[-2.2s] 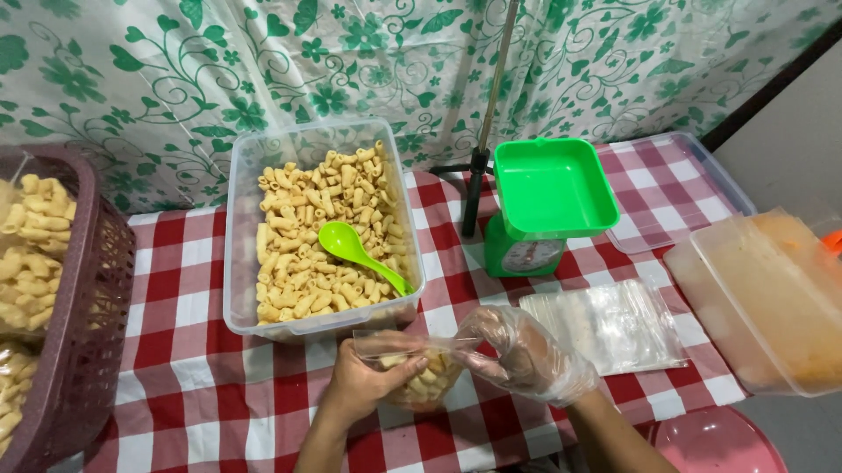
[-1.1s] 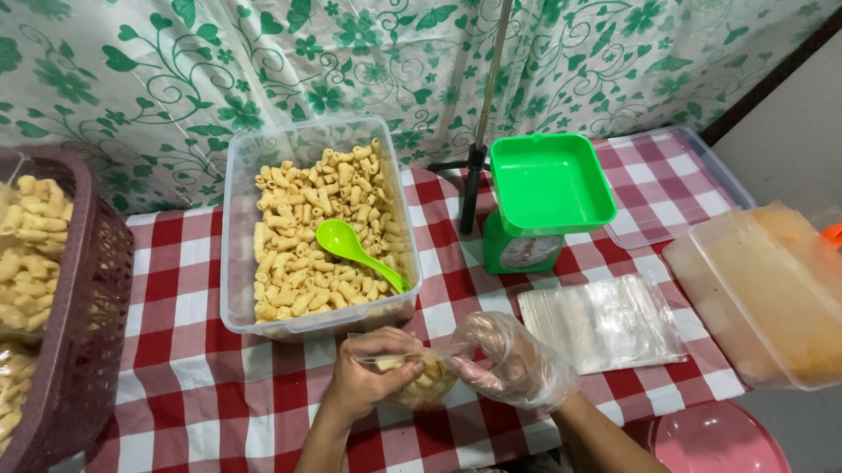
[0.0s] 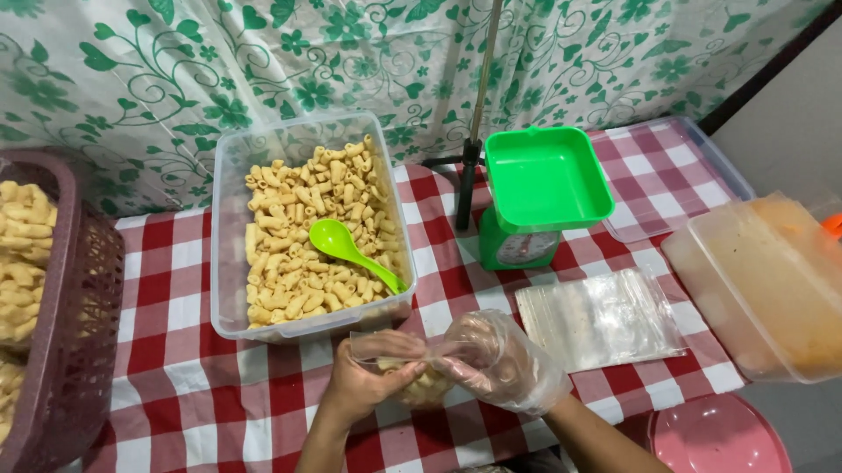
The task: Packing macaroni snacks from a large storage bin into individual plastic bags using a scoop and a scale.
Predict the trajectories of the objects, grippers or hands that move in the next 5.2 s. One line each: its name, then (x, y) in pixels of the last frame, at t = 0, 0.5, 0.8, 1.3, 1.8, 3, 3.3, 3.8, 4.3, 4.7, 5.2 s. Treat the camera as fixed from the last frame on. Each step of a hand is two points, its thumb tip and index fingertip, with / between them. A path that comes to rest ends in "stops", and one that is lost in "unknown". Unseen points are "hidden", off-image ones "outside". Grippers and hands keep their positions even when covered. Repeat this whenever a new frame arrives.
clear bag of macaroni snacks: (420, 376) (422, 378) (420, 379) (416, 384) (414, 377) (427, 366) (431, 362) (421, 368) (413, 372) stops
left hand: (423, 369)/(424, 353) (416, 380)/(416, 368) (418, 380)/(418, 369) (417, 384)/(417, 375) (397, 381)/(401, 368) (402, 370)/(406, 357) (407, 367)/(410, 353) (410, 370)/(413, 352) (406, 373)/(410, 358) (403, 372)/(408, 361) (404, 378)/(405, 368)
right hand: (436, 359)/(439, 365) (457, 369)/(461, 362) (460, 372)/(455, 371) (425, 377)/(437, 377) (449, 362)/(460, 359) (459, 352)/(470, 351) (465, 351)/(464, 349) (434, 355)/(440, 356) (421, 365)/(422, 351) (425, 367)/(422, 351) (434, 370)/(430, 345)

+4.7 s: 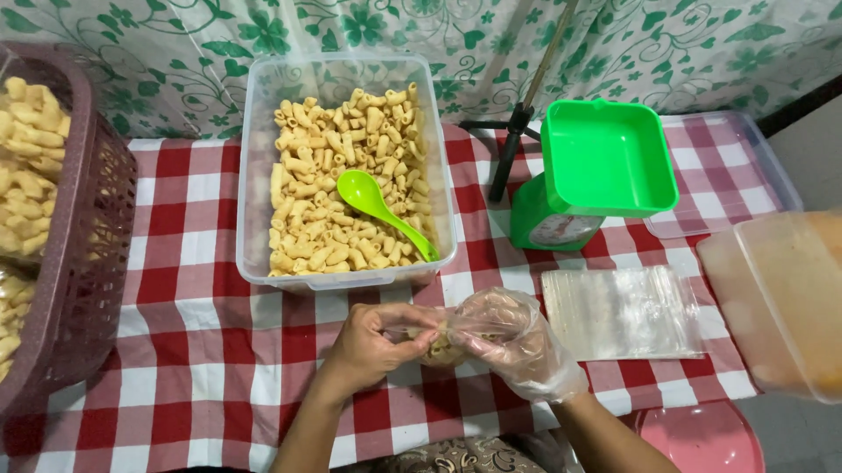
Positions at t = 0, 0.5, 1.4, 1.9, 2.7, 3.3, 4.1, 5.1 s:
clear bag of macaroni snacks: (441, 343) (445, 343) (461, 331) (471, 334) (454, 342) (483, 340) (520, 336) (162, 396)
left hand: (433, 339)/(439, 329) (430, 345)/(432, 335) (433, 345)/(437, 335) (432, 342)/(438, 332) (436, 356)/(443, 341) (467, 355)/(468, 346) (509, 368)/(503, 300) (246, 402)/(168, 354)
right hand: (456, 338)/(455, 320) (462, 342)/(461, 315) (478, 340)/(477, 325) (491, 355)/(485, 316) (474, 335)/(471, 335) (508, 322)/(489, 316) (569, 326)/(560, 336) (177, 327)/(160, 300)

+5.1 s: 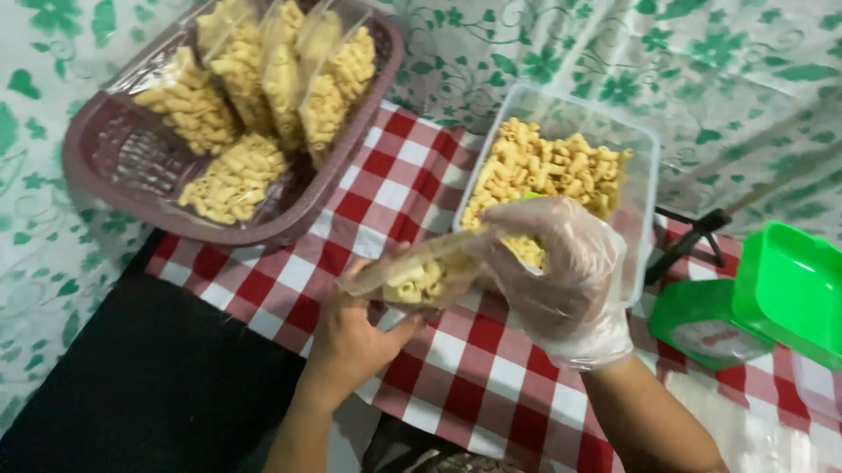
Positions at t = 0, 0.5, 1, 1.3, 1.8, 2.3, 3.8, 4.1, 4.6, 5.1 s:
clear bag of macaroni snacks: (421, 276) (200, 105) (272, 168) stops
clear bag of macaroni snacks: (234, 180) (234, 180) (234, 180) (235, 198) (225, 185) (242, 132) (250, 143) stops
clear plastic bag: hidden hidden hidden hidden hidden hidden hidden hidden (751, 440) (717, 423)
left hand: (431, 319)/(402, 255) (239, 145)/(200, 138) (245, 224)/(247, 188) (246, 218)/(190, 171) (215, 183)/(167, 160) (227, 92)/(181, 62) (200, 125)/(156, 115) (318, 176)/(291, 153) (688, 431)/(690, 427) (663, 455)/(702, 445)
right hand: (478, 233)/(502, 208) (306, 208)/(325, 146) (300, 215)/(317, 159) (296, 237)/(302, 177) (295, 236)/(299, 185) (294, 235)/(298, 187) (282, 247)/(291, 201) (375, 255)/(398, 188) outside outside

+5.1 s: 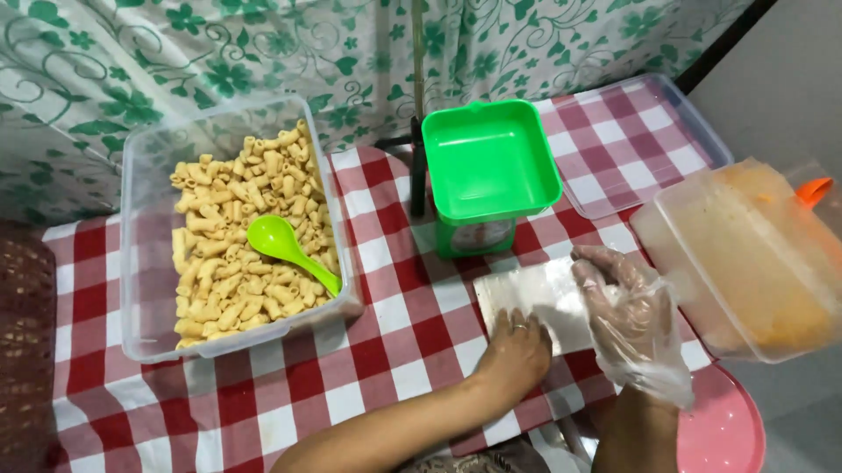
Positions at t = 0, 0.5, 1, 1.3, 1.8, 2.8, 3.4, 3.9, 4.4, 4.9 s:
clear plastic bag: (539, 305) (533, 315) (521, 332) (381, 380) (293, 411) (359, 406) (350, 408) (307, 426) (290, 397) (292, 351)
left hand: (522, 361)/(542, 329) (524, 375)/(528, 355) (481, 335)/(474, 326) (326, 388)/(310, 363) (355, 441)/(302, 367) outside/(384, 367) (439, 447)/(406, 394) (386, 416)/(363, 409) (417, 401)/(387, 424) (222, 337)/(207, 311)
right hand: (599, 269)/(577, 254) (573, 291)/(571, 281) (545, 371)/(551, 324) (479, 362)/(471, 341) (318, 392)/(294, 371) (391, 415)/(371, 401) (390, 430)/(402, 454) (405, 403)/(392, 393) (336, 409)/(332, 341) (332, 390)/(338, 320)

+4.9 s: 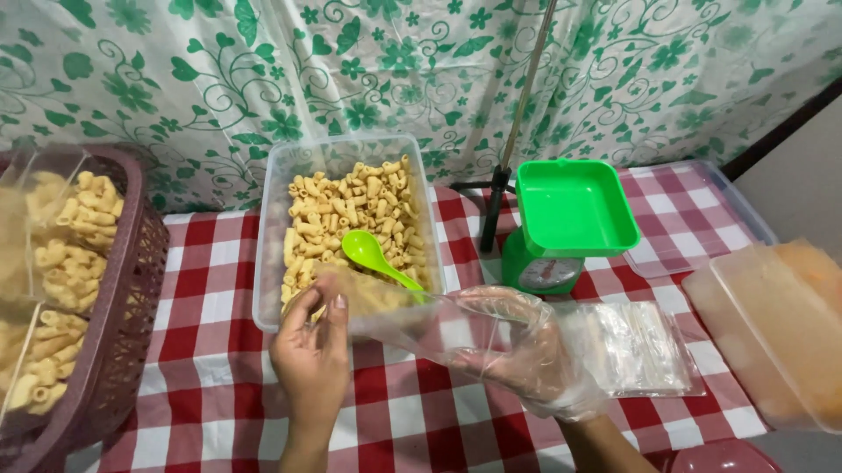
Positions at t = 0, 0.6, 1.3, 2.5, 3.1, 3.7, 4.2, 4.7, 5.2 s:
clear plastic bag: (414, 322) (424, 304) (442, 303) (418, 301) (432, 310) (346, 250) (294, 230) (270, 236) (294, 236)
lime green plastic scoop: (378, 260) (378, 260) (378, 260) (378, 260) (378, 260) (378, 260) (378, 260) (364, 256) (369, 175)
left hand: (343, 304)/(329, 280) (352, 284)/(329, 265) (364, 278)/(352, 266) (341, 283)/(336, 285) (327, 316)/(320, 323) (388, 316)/(330, 248) (341, 254)/(258, 215) (324, 261)/(227, 212) (347, 272)/(254, 214)
right hand: (448, 362)/(460, 300) (451, 347)/(468, 285) (461, 342)/(480, 283) (449, 339)/(474, 278) (479, 357)/(477, 265) (359, 275)/(393, 210) (329, 235)/(336, 213) (382, 267)/(397, 271) (385, 183)/(402, 189)

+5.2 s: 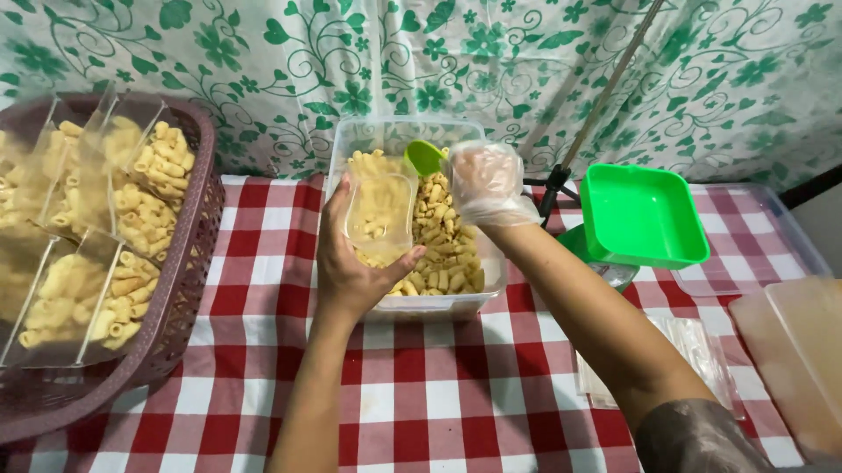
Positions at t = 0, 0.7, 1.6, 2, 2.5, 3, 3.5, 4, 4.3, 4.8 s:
clear plastic bag: (379, 208) (385, 203) (378, 206) (372, 202) (378, 202) (413, 189) (387, 195) (405, 196) (406, 197) (374, 202)
lime green plastic scoop: (434, 158) (412, 211) (419, 199) (428, 190) (441, 160) (495, 97) (496, 90) (448, 164) (449, 174) (424, 190)
left hand: (424, 250)/(345, 182) (425, 250)/(350, 185) (424, 246)/(339, 180) (421, 244)/(338, 181) (426, 243)/(325, 175) (445, 209)/(367, 144) (429, 211)/(336, 158) (440, 240)/(360, 173) (440, 234)/(356, 171) (421, 229)/(327, 172)
right hand: (452, 168)/(466, 176) (443, 214)/(446, 224) (412, 192)/(425, 203) (428, 177)/(437, 187) (473, 137)/(466, 153) (554, 53)/(533, 84) (514, 88)/(508, 94) (441, 170)/(454, 171) (439, 166)/(456, 177) (419, 169)/(430, 186)

